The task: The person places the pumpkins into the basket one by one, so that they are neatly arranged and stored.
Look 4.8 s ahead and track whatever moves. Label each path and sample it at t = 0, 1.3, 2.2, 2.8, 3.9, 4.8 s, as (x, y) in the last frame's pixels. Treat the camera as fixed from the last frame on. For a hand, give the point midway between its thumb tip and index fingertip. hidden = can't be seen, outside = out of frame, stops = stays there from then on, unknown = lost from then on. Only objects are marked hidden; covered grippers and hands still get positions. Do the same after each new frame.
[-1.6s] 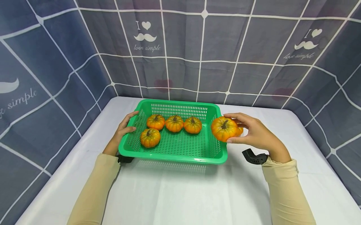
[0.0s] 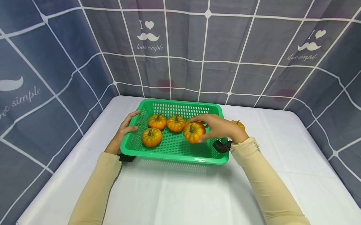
small orange pumpkin: (194, 133) (180, 137) (173, 140) stops
right hand: (192, 132) (178, 137) (171, 138) (171, 137) (180, 126) (198, 117)

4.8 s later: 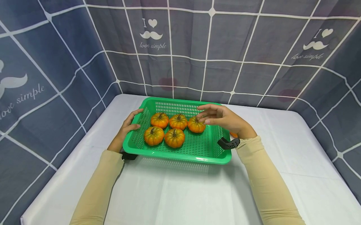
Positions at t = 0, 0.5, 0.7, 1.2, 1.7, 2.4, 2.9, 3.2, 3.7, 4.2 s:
right hand: (200, 116) (212, 114) (216, 113) (228, 112) (238, 112) (248, 117) (245, 123) (244, 125) stops

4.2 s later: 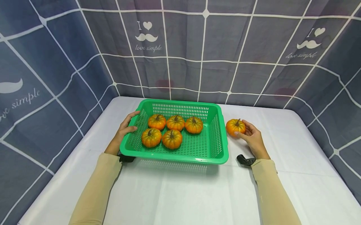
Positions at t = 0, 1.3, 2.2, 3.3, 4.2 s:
small orange pumpkin: (236, 128) (235, 117) (218, 120) (197, 130) (192, 137)
right hand: (239, 126) (239, 116) (222, 119) (199, 129) (193, 136)

